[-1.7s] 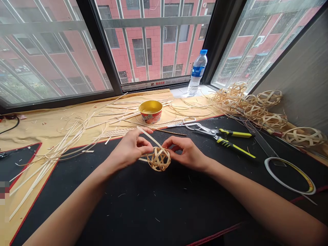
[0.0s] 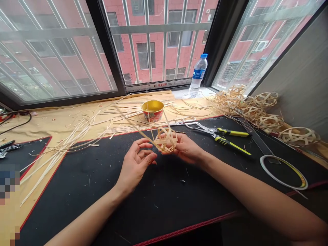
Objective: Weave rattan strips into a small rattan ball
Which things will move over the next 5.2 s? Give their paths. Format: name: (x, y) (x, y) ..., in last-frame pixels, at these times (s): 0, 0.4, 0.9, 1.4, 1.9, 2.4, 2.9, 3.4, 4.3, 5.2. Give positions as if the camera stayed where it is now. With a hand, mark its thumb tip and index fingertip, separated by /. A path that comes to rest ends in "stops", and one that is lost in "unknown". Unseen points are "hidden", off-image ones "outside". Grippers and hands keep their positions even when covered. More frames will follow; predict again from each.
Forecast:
small woven rattan ball with loose strip ends: (166, 140) (153, 145) (160, 148) (159, 150) (160, 151) (161, 153) (161, 153) (160, 151) (158, 150) (155, 158)
left hand: (158, 152)/(150, 142) (152, 152)/(150, 150) (154, 159)/(149, 140) (155, 159)/(150, 150) (157, 162)/(151, 151) (158, 163)/(151, 153) (160, 165)/(153, 154) (154, 157)/(152, 149) (151, 158)/(153, 148) (152, 158)/(145, 161)
right hand: (163, 145)/(159, 140) (164, 141)/(158, 140) (164, 144)/(154, 139) (168, 158)/(156, 138) (168, 158)/(156, 140) (168, 159)/(155, 142) (167, 158)/(154, 142) (166, 154)/(154, 139) (164, 152)/(153, 140) (156, 164)/(151, 148)

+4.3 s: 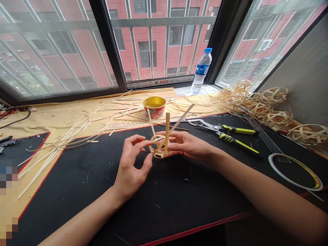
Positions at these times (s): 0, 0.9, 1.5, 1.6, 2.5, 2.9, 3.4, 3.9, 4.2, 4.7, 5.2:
small woven rattan ball with loose strip ends: (159, 146) (156, 154) (157, 151) (157, 152) (160, 152) (160, 151) (162, 151) (164, 153) (165, 155) stops
left hand: (152, 154)/(154, 144) (153, 154)/(145, 157) (149, 151)/(148, 144) (149, 151)/(146, 144) (155, 160)/(160, 155) (157, 158)/(155, 150) (158, 161)/(160, 151) (160, 163)/(157, 152) (163, 168)/(163, 155) (163, 168)/(160, 150) (168, 172)/(159, 150)
right hand: (166, 148)/(154, 136) (157, 160)/(152, 144) (157, 158)/(156, 141) (156, 157)/(156, 141) (160, 153)/(157, 146) (162, 142)/(162, 146) (165, 143)/(165, 142) (171, 149)/(171, 145) (172, 152)/(172, 147) (177, 153)/(175, 150) (177, 157)/(177, 152)

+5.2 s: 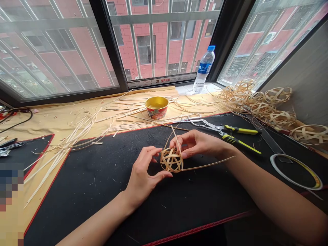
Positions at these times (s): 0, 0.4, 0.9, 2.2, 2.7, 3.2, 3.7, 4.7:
small woven rattan ball with loose strip ends: (172, 160) (170, 157) (170, 156) (167, 161) (168, 160) (167, 161) (167, 161) (166, 157)
left hand: (173, 174)/(164, 152) (167, 164)/(164, 150) (172, 170)/(168, 157) (169, 157)/(170, 163) (168, 157)/(168, 162) (167, 157)/(168, 164) (168, 156)/(170, 160) (159, 157)/(161, 159)
right hand: (183, 159)/(183, 155) (175, 150)/(176, 149) (172, 151)/(171, 149) (169, 160)/(168, 157) (169, 182)/(165, 152) (170, 159)/(169, 155) (169, 162)/(170, 158) (176, 142)/(173, 140)

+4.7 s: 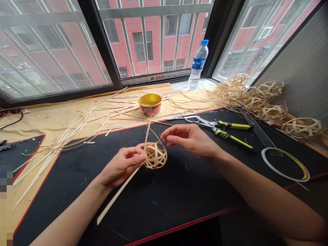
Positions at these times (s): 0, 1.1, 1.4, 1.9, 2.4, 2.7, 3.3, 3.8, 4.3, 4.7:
small woven rattan ball with loose strip ends: (155, 155) (157, 168) (157, 167) (155, 162) (157, 163) (155, 164) (155, 166) (156, 163) (158, 158) (156, 160)
left hand: (148, 155)/(151, 157) (149, 162)/(155, 163) (148, 162)/(154, 163) (150, 159)/(150, 163) (154, 164)/(154, 170) (156, 166)/(156, 170) (145, 155)/(157, 171) (154, 163)/(158, 169) (155, 155)/(157, 156) (153, 157)/(155, 158)
right hand: (165, 140)/(162, 138) (160, 157)/(161, 155) (160, 152)/(160, 154) (161, 156)/(160, 155) (160, 160)/(158, 145) (161, 157)/(157, 153) (163, 158)/(161, 159) (164, 156)/(161, 154) (163, 149)/(161, 147) (166, 153)/(162, 147)

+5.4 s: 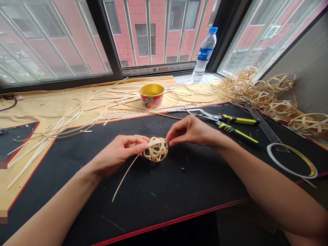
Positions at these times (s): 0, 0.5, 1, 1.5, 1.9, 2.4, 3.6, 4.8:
left hand: (152, 145)/(154, 148) (152, 146)/(155, 148) (156, 148)/(154, 150) (158, 143)/(155, 147) (157, 146)/(160, 150) (159, 145)/(159, 155) (160, 142)/(160, 152) (158, 140)/(158, 152)
right hand: (169, 148)/(167, 143) (170, 143)/(170, 139) (155, 144)/(157, 139) (154, 144)/(155, 140) (152, 146)/(155, 141) (156, 147)/(161, 139) (155, 147)/(151, 135) (153, 151)/(151, 140)

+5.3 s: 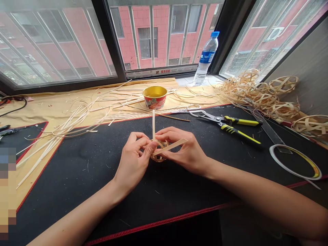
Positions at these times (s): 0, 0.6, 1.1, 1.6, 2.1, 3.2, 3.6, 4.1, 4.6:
small woven rattan ball with loose strip ends: (159, 150) (160, 150) (162, 149) (162, 149) (162, 149) (161, 148) (161, 139) (160, 140) (158, 141)
left hand: (161, 142)/(160, 151) (161, 144)/(160, 155) (163, 148)/(163, 155) (162, 146)/(164, 154) (162, 146)/(160, 158) (154, 141)/(156, 137) (155, 148)/(154, 143) (153, 148)/(156, 148) (156, 146)/(156, 144)
right hand: (157, 152)/(156, 143) (159, 141)/(156, 143) (160, 138)/(159, 140) (160, 138)/(159, 139) (159, 138)/(159, 139) (161, 130)/(162, 135) (167, 122)/(167, 126) (165, 123)/(165, 127) (164, 126)/(164, 129)

